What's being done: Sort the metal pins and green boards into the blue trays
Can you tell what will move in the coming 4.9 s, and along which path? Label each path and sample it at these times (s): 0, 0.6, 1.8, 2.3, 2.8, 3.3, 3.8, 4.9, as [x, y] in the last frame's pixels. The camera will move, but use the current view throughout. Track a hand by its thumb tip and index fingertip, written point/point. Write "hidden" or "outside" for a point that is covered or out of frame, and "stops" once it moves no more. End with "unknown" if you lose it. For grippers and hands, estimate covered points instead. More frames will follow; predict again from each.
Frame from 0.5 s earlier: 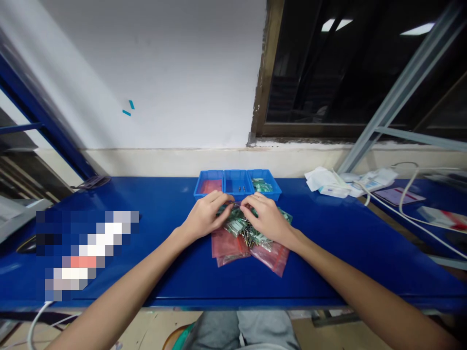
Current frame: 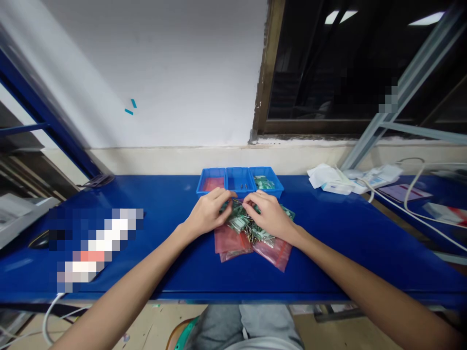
metal pin: hidden [240, 203] [240, 202] [239, 202] [242, 200] [242, 202] [246, 195] hidden
left hand: [230, 203]/[237, 198] [237, 207]/[240, 201] [238, 205]/[243, 201] [237, 205]/[240, 201] [237, 207]/[246, 204] [236, 204]/[241, 201] [234, 204]/[245, 193] [231, 202]/[235, 200]
right hand: [246, 203]/[245, 208] [245, 205]/[245, 211] [241, 206]/[241, 212] [244, 205]/[242, 211] [247, 202]/[239, 196] [245, 203]/[243, 207] [243, 203]/[244, 208] [242, 195]/[239, 191]

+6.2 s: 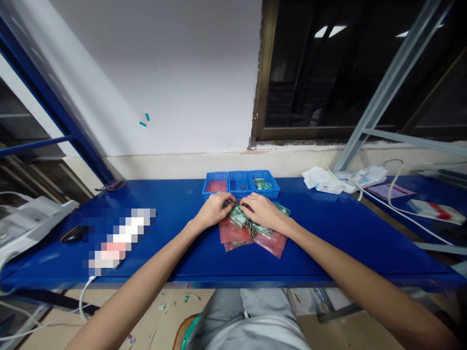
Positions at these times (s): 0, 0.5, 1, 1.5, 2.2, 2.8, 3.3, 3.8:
small green board in clear bag: hidden hidden [239, 203] [239, 194] [239, 191] [240, 198] [239, 194] [243, 192]
left hand: [232, 204]/[237, 203] [232, 199]/[236, 205] [234, 201]/[235, 203] [228, 198]/[238, 194] [233, 197]/[237, 189] [237, 205]/[243, 191] [235, 199]/[236, 180] [238, 202]/[238, 183]
right hand: [242, 206]/[241, 208] [242, 206]/[241, 207] [241, 202]/[242, 201] [244, 194]/[243, 196] [240, 199]/[242, 190] [241, 196]/[248, 202] [243, 195]/[246, 193] [248, 191]/[248, 187]

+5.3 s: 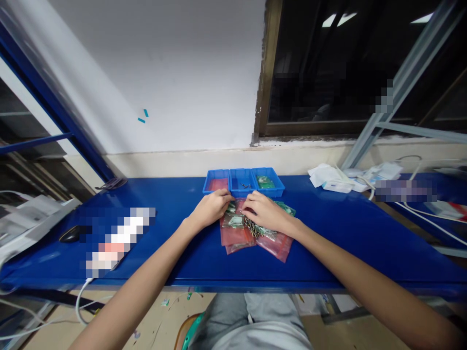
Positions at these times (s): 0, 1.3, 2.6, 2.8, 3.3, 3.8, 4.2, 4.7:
red plastic bag: [234, 231] [220, 219] [252, 190] [249, 190] [241, 187] [243, 188] stops
left hand: [229, 201]/[235, 200] [220, 198]/[225, 200] [240, 207]/[251, 185] [236, 201]/[247, 184] [228, 185]/[229, 173] [224, 192]/[234, 181] [234, 198]/[245, 185] [239, 191]/[236, 176]
right hand: [243, 210]/[244, 214] [238, 220]/[239, 223] [247, 190]/[246, 185] [247, 189]/[249, 173] [244, 197]/[241, 187] [248, 190]/[249, 179] [249, 188]/[249, 181] [248, 190]/[249, 190]

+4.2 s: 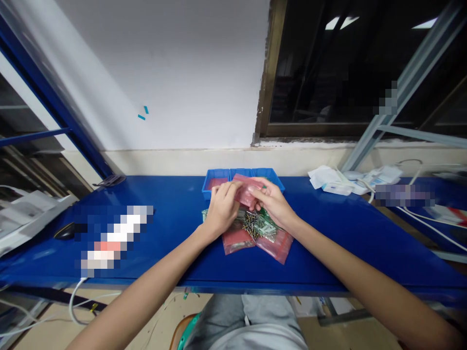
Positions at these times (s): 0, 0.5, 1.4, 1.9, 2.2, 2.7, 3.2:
red plastic bag: [246, 192] [244, 190] [241, 186] [217, 172] [215, 176] [215, 179] [216, 182]
left hand: [234, 198]/[244, 185] [238, 191]/[236, 176] [246, 198]/[241, 184] [215, 171]/[215, 169] [219, 177]/[217, 173] [213, 174]/[212, 175] [212, 178]/[213, 169]
right hand: [249, 188]/[249, 182] [247, 191]/[248, 190] [241, 183]/[248, 170] [224, 173]/[218, 167] [222, 179]/[219, 178] [223, 178]/[221, 179] [223, 179]/[223, 180]

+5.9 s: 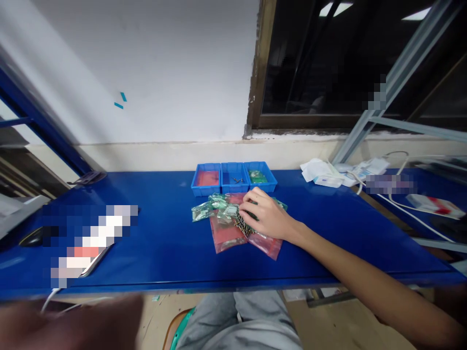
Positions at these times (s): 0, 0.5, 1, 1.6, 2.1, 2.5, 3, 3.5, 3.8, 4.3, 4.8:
small green board in clear bag: [202, 211] [202, 211] [202, 211] [204, 214] [219, 202] [242, 181] [242, 186] [245, 189] [244, 184] [246, 179] [243, 182]
right hand: [242, 212]/[242, 215] [237, 225]/[236, 226] [239, 219]/[238, 221] [240, 212]/[238, 217] [239, 211]/[230, 192] [250, 187]/[240, 178] [245, 187]/[248, 193] [247, 182]/[245, 189] [252, 181]/[246, 191] [256, 183]/[247, 179] [249, 186]/[245, 186]

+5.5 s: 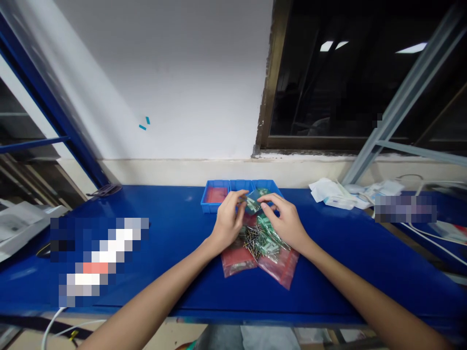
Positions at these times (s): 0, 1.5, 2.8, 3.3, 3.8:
small green board in clear bag: [255, 200] [267, 193] stops
small green board in clear bag: hidden [236, 234] [236, 234] [235, 225] [237, 213]
left hand: [244, 203]/[251, 195] [262, 185]/[264, 178] [237, 228]/[237, 219] [234, 217]/[237, 214] [236, 202]/[233, 200]
right hand: [262, 204]/[257, 203] [271, 188]/[267, 187] [246, 221]/[241, 221] [248, 219]/[238, 217] [251, 217]/[237, 207]

